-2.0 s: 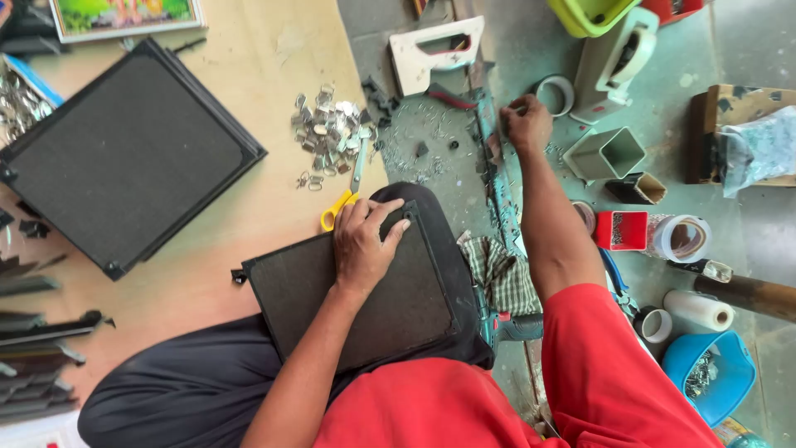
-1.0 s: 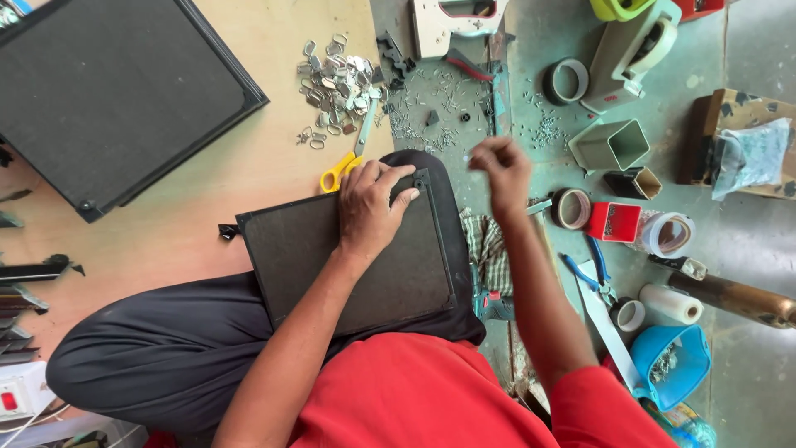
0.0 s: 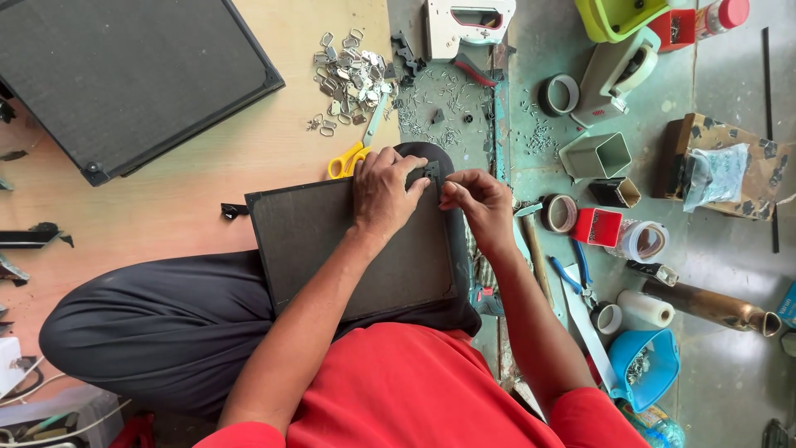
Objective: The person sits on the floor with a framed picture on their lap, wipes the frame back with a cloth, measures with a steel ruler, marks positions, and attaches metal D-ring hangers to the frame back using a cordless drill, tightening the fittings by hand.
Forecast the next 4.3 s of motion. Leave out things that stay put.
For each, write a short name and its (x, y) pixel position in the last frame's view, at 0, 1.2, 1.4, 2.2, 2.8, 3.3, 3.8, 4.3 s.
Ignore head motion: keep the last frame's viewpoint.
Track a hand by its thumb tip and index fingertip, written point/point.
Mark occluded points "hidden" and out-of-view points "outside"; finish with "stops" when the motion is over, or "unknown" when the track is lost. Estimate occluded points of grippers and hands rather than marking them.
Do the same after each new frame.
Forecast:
cordless drill: (489, 302) (489, 302) (489, 302) (558, 240) (501, 179) (485, 181) (483, 173) (484, 170)
small silver screw: (443, 182) (434, 174) (428, 172) (426, 176) (421, 174) (422, 173) (419, 173) hidden
right hand: (451, 185)/(450, 181) (445, 176)/(449, 179) (493, 254)/(500, 244) (541, 267)/(544, 244) (506, 211)/(502, 186) (507, 212)/(501, 183) (512, 204)/(510, 180) (510, 200)/(509, 176)

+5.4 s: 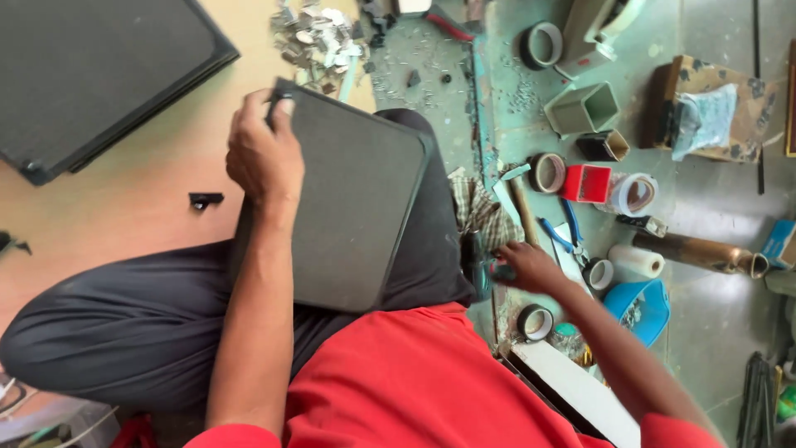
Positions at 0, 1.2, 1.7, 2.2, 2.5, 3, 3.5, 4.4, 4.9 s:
black-backed framed picture: (333, 199) (369, 230) (370, 232) (372, 218) (371, 217) (368, 223) stops
small black rubber foot: (445, 78) (419, 140) (409, 143) (410, 141) (410, 141) stops
small silver screw: hidden hidden hidden hidden hidden hidden (474, 121) (417, 138) (414, 136)
left hand: (287, 105)/(272, 98) (425, 174)/(419, 125) (419, 153)/(414, 130) (418, 146)/(415, 123) (417, 145)/(412, 122) stops
right hand: (500, 279)/(499, 245) (426, 148)/(429, 150) (465, 95)/(462, 100) (505, 49)/(513, 43) (502, 49)/(510, 48) (503, 75)/(507, 73) (491, 96)/(488, 94) (425, 137)/(424, 137) (418, 137)/(427, 134)

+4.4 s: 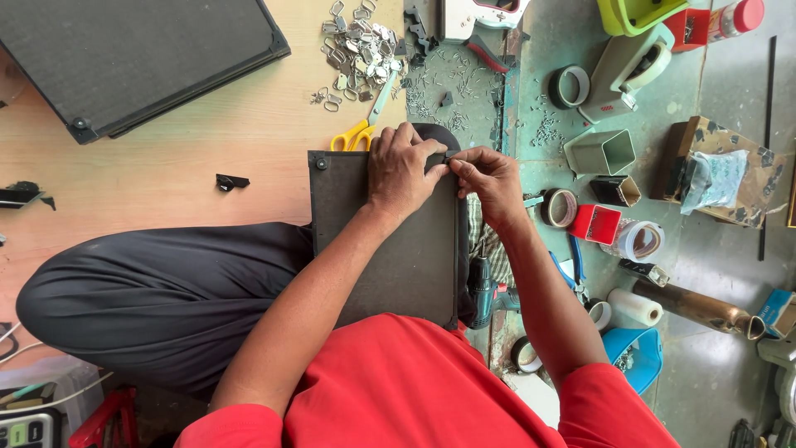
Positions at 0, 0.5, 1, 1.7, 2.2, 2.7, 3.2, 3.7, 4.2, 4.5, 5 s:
cordless drill: (483, 291) (483, 291) (483, 291) (568, 207) (532, 174) (529, 167) (533, 163) (524, 170) (518, 169) stops
right hand: (456, 162)/(454, 162) (449, 161)/(458, 159) (512, 299)/(504, 274) (553, 240)/(556, 215) (529, 208)/(523, 184) (533, 203)/(523, 176) (534, 204)/(527, 174) (531, 207)/(528, 181) (531, 208)/(538, 188) (527, 207)/(537, 188) (529, 200)/(537, 185)

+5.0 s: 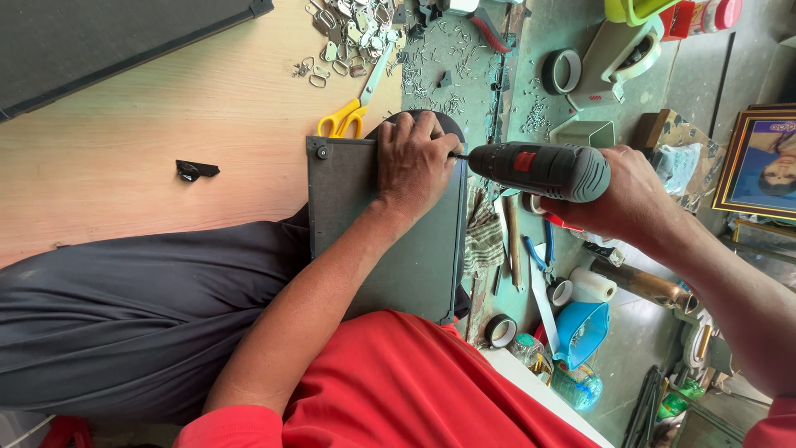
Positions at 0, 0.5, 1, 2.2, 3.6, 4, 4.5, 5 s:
black-backed framed picture: (386, 230) (385, 234) (391, 244) (647, 264) (439, 126) (459, 115) (396, 201) (383, 190)
cordless drill: (540, 171) (539, 170) (493, 327) hidden (489, 365) stops
checked cloth: (483, 234) (483, 234) (483, 234) hidden (408, 66) (556, 146) (394, 216) (484, 107)
left hand: (450, 159)/(456, 150) (448, 161)/(454, 150) (460, 128)/(423, 105) (581, 364)/(607, 351) (288, 135)/(308, 135) (287, 118)/(312, 104) (239, 98)/outside (276, 149)/outside
right hand: (546, 206)/(554, 189) (546, 206)/(550, 182) (497, 322)/(500, 303) outside (318, 101)/(318, 9) (541, 132)/(555, 113) (315, 349)/(305, 258) (415, 79)/(459, 9)

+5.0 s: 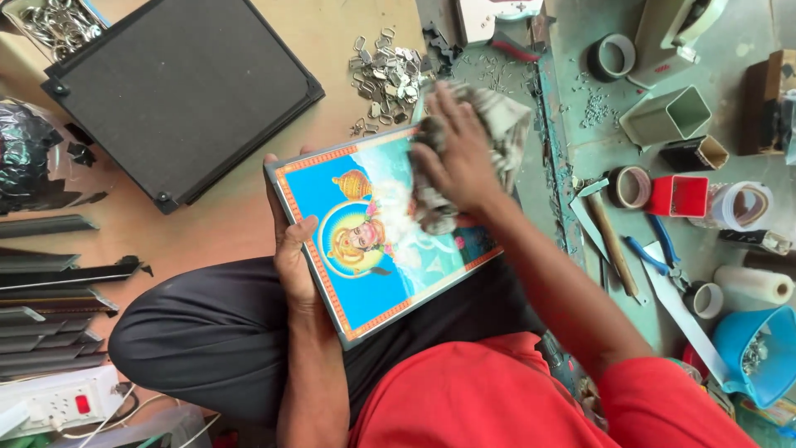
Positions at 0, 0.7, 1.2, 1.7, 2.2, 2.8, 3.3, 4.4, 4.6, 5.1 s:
black-backed framed picture: (388, 230) (403, 193) (459, 260) (459, 256) (465, 268) (474, 261) (461, 253) stops
checked cloth: (473, 149) (509, 240) (582, 317) (586, 338) stops
steel ruler: (595, 236) (595, 236) (595, 236) (625, 252) (647, 196) (512, 201) (513, 193) (505, 192) (497, 192) (438, 189)
left hand: (312, 221)/(275, 153) (321, 186)/(268, 136) (414, 224)/(405, 198) (409, 222)/(375, 183) (406, 220)/(381, 179) (394, 201)/(391, 188) (392, 202)/(386, 201) (415, 198)/(392, 196) (408, 201)/(386, 201) (370, 214)/(352, 214)
right hand: (416, 148)/(433, 93) (516, 279)/(518, 250) (575, 307)/(578, 305) (609, 249)/(610, 230) (641, 211)/(641, 204) (455, 217)/(446, 186) (556, 206)/(560, 187) (598, 233)/(607, 230) (625, 224)/(632, 226) (521, 228)/(525, 191)

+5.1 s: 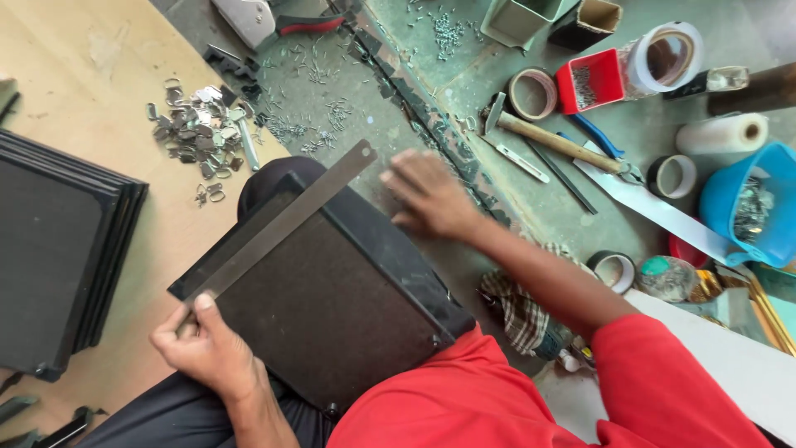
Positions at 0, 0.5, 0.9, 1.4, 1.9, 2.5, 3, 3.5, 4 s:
black-backed framed picture: (326, 296) (326, 296) (326, 296) (326, 296) (326, 296) (316, 269) (314, 263) stops
steel ruler: (280, 227) (289, 232) (294, 201) (259, 194) (238, 202) (218, 219) (206, 216) stops
thin metal marking nail: hidden hidden hidden hidden hidden (267, 182) (245, 183) (242, 187) (244, 195)
left hand: (204, 299)/(186, 308) (191, 311)/(171, 321) (197, 277)/(177, 285) (192, 262)/(178, 269) (193, 255)/(175, 268) (193, 248)/(171, 260) stops
right hand: (410, 206)/(392, 168) (320, 216)/(278, 183) (279, 71)/(265, 59) (199, 8)/(201, 0) (254, 14)/(266, 10) (275, 185)/(265, 175) (252, 181)/(241, 174) (250, 186)/(248, 183) (247, 190)/(247, 187)

